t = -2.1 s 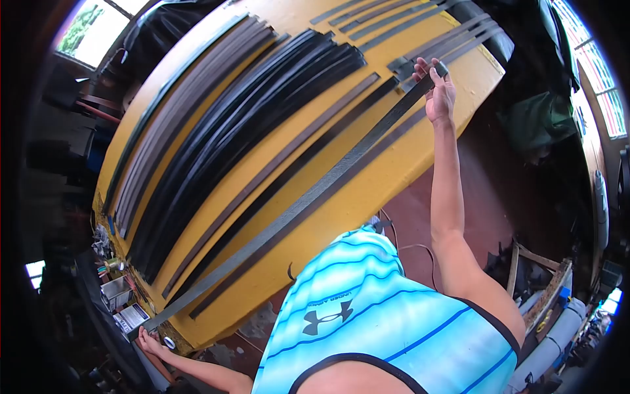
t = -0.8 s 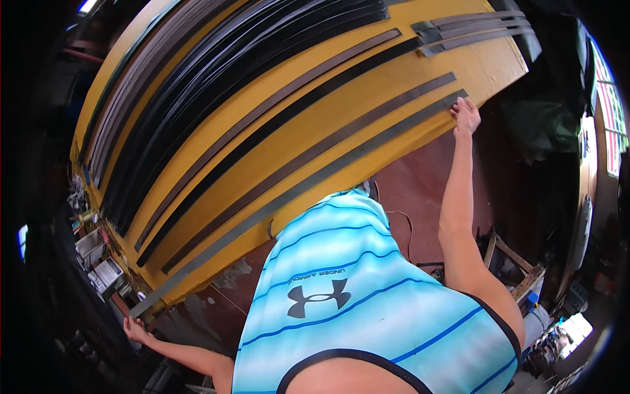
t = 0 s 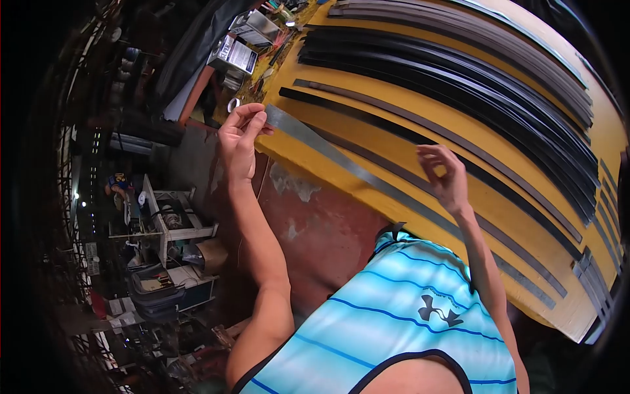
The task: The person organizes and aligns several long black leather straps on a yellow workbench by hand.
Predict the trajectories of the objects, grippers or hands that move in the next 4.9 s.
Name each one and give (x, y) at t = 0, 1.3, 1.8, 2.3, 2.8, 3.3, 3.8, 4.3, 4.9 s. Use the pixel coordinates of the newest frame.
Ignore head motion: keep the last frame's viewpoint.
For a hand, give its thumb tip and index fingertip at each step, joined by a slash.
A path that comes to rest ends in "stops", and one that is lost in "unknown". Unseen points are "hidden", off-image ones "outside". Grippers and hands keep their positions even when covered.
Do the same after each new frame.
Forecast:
long black leather strap with gray underside: (408, 202) (508, 268) (443, 230) (373, 192) (379, 193) (389, 202) (425, 218) (479, 252) (484, 255)
long brown leather strap: (423, 184) (423, 184) (423, 184) (423, 184) (423, 184) (423, 184) (423, 184) (423, 184) (507, 241)
left hand: (262, 113)/(262, 106) (435, 245)/(447, 228) unknown

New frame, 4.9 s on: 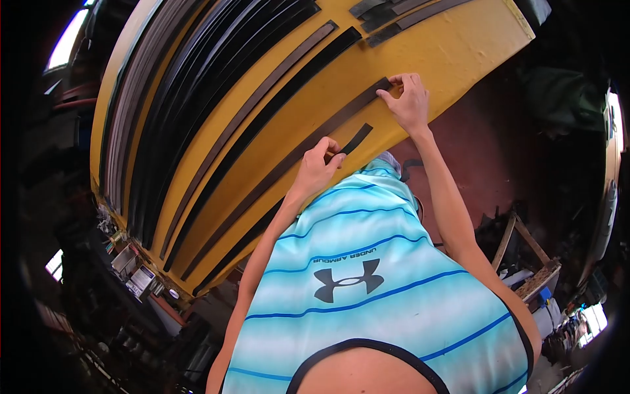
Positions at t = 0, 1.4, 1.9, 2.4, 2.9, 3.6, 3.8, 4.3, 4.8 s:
long black leather strap with gray underside: (264, 223) (233, 232) (234, 230) stops
long brown leather strap: (268, 181) (252, 206) (250, 206) stops
left hand: (343, 157)/(338, 150) (336, 139)/(332, 121) stops
right hand: (380, 91)/(393, 82) (363, 120)/(355, 105) (362, 121)/(353, 105) (363, 116)/(352, 99) (363, 114)/(354, 102) (363, 113)/(353, 101) (369, 117)/(362, 97) (352, 143)/(347, 119) (353, 139)/(351, 112)

